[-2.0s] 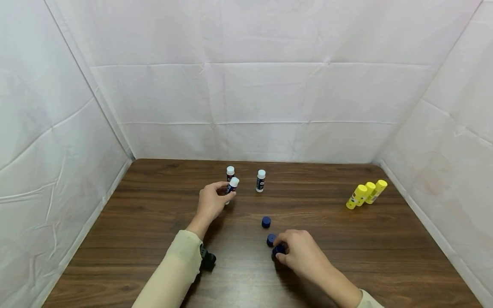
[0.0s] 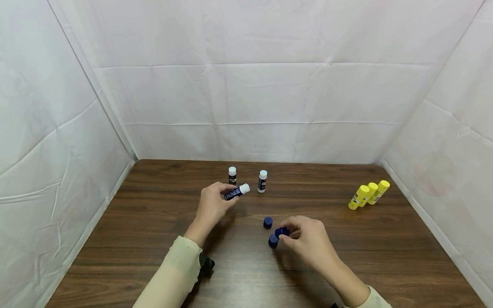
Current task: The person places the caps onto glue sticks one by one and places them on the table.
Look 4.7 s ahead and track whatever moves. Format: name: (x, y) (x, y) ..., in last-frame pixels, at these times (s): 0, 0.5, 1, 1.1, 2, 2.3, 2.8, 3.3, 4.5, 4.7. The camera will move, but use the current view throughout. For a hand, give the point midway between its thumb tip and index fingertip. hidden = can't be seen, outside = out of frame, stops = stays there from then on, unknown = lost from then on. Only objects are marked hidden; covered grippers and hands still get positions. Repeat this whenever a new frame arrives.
blue glue stick: (236, 193) (237, 194) (238, 196) (238, 197) (241, 202) (241, 204) (243, 207) (244, 209) (246, 213) (246, 213)
blue glue stick cap: (282, 233) (281, 228) (281, 222) (282, 221) (281, 217) (278, 214) (275, 212) (271, 212) (268, 211) (266, 212)
left hand: (240, 192) (240, 193) (241, 195) (241, 196) (244, 201) (244, 203) (246, 207) (248, 208) (250, 211) (250, 211)
right hand: (281, 231) (279, 227) (281, 220) (281, 220) (280, 214) (279, 212) (275, 210) (273, 209) (269, 208) (268, 209)

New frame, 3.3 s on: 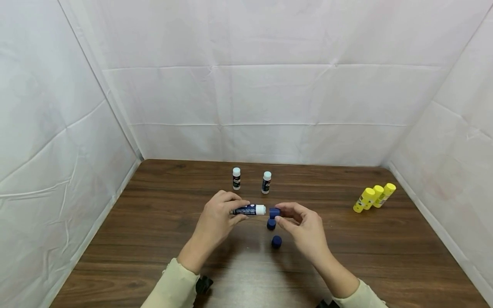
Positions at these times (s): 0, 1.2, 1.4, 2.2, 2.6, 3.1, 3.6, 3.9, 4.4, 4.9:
blue glue stick: (248, 210) (249, 213) (250, 213) (249, 213) (251, 213) (252, 214) (254, 216) stops
left hand: (251, 209) (253, 212) (254, 212) (254, 211) (256, 212) (257, 212) (258, 214) stops

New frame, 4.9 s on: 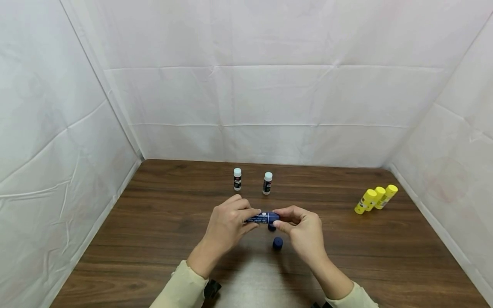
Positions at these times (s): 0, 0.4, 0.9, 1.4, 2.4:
blue glue stick: (257, 218) (257, 218) (258, 218) (264, 214) (292, 211)
blue glue stick cap: (273, 218) (273, 217) (275, 217) (282, 214) (309, 210)
left hand: (262, 216) (261, 217) (262, 217) (259, 214) (253, 206)
right hand: (274, 214) (274, 214) (276, 213) (283, 211) (311, 207)

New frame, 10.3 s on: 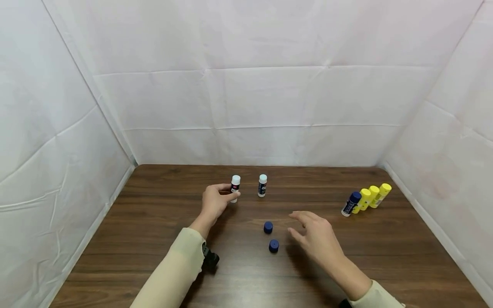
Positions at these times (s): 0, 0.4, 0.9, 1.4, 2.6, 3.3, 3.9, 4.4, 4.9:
blue glue stick: (235, 187) (237, 190) (239, 195) (237, 197) (231, 203) (230, 205) (234, 204) (236, 204) (239, 204)
blue glue stick cap: (273, 246) (273, 246) (273, 243) (272, 241) (271, 243) (269, 241) (267, 227) (262, 210) (260, 204)
left hand: (240, 187) (242, 191) (243, 196) (242, 198) (237, 202) (235, 204) (236, 202) (238, 201) (240, 201)
right hand: (290, 220) (278, 222) (267, 231) (265, 235) (268, 244) (266, 239) (266, 223) (263, 208) (262, 201)

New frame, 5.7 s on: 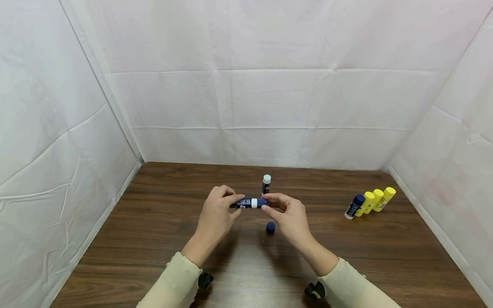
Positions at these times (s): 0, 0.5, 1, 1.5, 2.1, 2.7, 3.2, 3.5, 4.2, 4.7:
blue glue stick: (244, 203) (246, 204) (247, 203) (249, 203) (250, 204) (252, 207) (252, 207) (253, 207) (254, 208) (257, 208)
blue glue stick cap: (262, 203) (262, 203) (261, 203) (264, 203) (264, 203) (266, 207) (267, 207) (266, 206) (269, 207) (274, 207)
left hand: (245, 200) (247, 201) (249, 201) (252, 201) (253, 202) (254, 205) stops
right hand: (263, 200) (263, 200) (263, 200) (265, 199) (266, 199) (267, 203) (268, 203) (267, 202) (270, 203) (274, 203)

